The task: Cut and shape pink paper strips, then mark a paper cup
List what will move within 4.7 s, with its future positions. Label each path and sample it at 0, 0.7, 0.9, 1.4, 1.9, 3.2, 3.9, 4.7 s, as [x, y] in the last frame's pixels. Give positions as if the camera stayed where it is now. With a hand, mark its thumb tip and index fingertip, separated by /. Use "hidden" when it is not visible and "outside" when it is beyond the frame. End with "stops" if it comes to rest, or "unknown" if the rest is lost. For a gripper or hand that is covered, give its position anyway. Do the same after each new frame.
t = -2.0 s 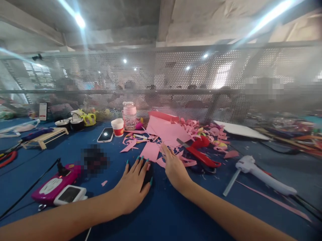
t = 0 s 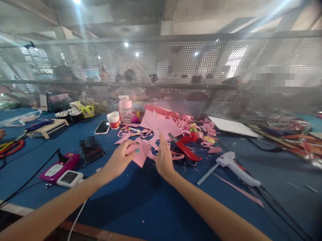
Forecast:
pink paper rectangle: [140, 152] [137, 167] [140, 169] [137, 180] stops
clear plastic ruler: [157, 129] [133, 169] [137, 168] [140, 174] [138, 185] [143, 175] [143, 173] [142, 177]
red utility knife: [185, 149] [185, 149] [185, 149] [180, 144] [178, 131] [167, 143] [165, 144] [160, 154]
left hand: [136, 151]/[138, 144] [143, 199]/[149, 182] [138, 189]/[145, 169] [136, 192]/[147, 178] [139, 215]/[149, 181] [139, 202]/[154, 185] [139, 206]/[153, 180] [129, 199]/[147, 185]
right hand: [161, 151]/[160, 132] [151, 183]/[139, 167] [158, 165]/[148, 151] [180, 147]/[184, 145] [180, 139]/[185, 136] [166, 147]/[165, 151] [164, 149]/[164, 155] [153, 173]/[161, 162]

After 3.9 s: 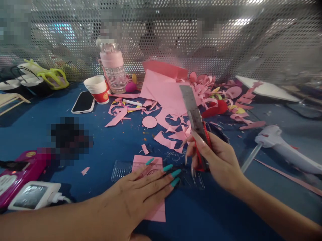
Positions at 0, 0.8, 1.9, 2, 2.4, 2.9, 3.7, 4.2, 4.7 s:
red utility knife: [197, 129] [180, 140] stops
left hand: [161, 240]/[177, 189] [139, 206]/[164, 189] [148, 203]/[165, 185] [148, 203]/[165, 186] [144, 201]/[165, 186] [149, 201]/[167, 185] [151, 202]/[168, 185] [153, 202]/[167, 185] [150, 201]/[167, 185]
right hand: [196, 138]/[193, 145] [173, 173]/[180, 150] [177, 165]/[180, 143] [177, 165]/[181, 147] [176, 164]/[181, 147] [176, 164]/[181, 146] [178, 165]/[180, 141] [178, 165]/[181, 142] [178, 165]/[180, 144]

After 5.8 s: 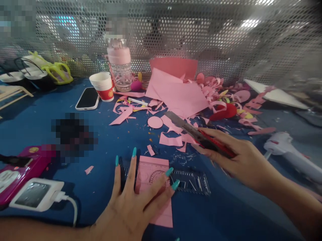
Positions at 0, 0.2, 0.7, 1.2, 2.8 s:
red utility knife: [200, 137] [201, 136] [192, 164] [192, 161] [188, 162]
left hand: [152, 210]/[173, 189] outside/[173, 189] outside/[173, 189] [165, 237]/[173, 189] [150, 202]/[174, 187]
right hand: [199, 147]/[193, 129] [201, 148]/[196, 128] [197, 172]/[177, 152] [198, 170]/[176, 149] [183, 167]/[163, 160]

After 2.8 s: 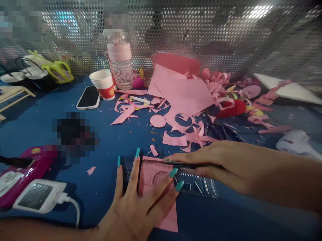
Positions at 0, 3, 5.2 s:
red utility knife: [194, 165] [242, 175] [195, 172]
left hand: [153, 205]/[178, 190] [157, 218]/[177, 193] [157, 211]/[180, 198]
right hand: [189, 170]/[167, 162] [247, 185]/[219, 161] [200, 183]/[177, 164]

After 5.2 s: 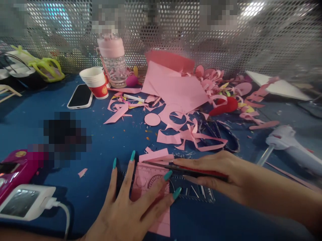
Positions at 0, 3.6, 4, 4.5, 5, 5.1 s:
clear plastic ruler: [164, 182] [164, 182] [164, 182] [164, 187] [161, 189] [163, 190]
red utility knife: [187, 170] hidden hidden [181, 148] [168, 140] [170, 140]
left hand: [151, 210]/[174, 196] [140, 205]/[172, 194] [138, 204]/[172, 195] [143, 209]/[171, 201] outside/[174, 202] outside/[176, 202]

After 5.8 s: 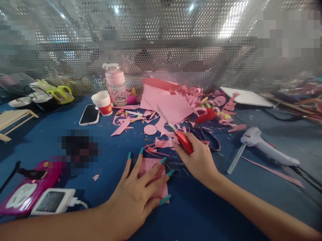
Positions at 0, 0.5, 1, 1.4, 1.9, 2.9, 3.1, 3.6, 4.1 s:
red utility knife: [177, 133] [172, 138] [188, 124] [189, 125] [185, 129] [174, 139] [168, 140] stops
thin pink paper strip: [155, 151] [156, 149] [151, 139] stops
left hand: [157, 196]/[171, 177] [156, 205]/[167, 176] [164, 228]/[168, 179] [165, 226]/[168, 180] [164, 225]/[169, 181] [167, 224]/[170, 180] [167, 222]/[169, 180] [167, 222]/[169, 179] [165, 220]/[169, 178]
right hand: [173, 141]/[175, 139] [169, 149]/[167, 150] [181, 137]/[181, 141] [183, 138]/[187, 137] [180, 140]/[180, 133] [172, 148]/[172, 142] [170, 150]/[170, 144] stops

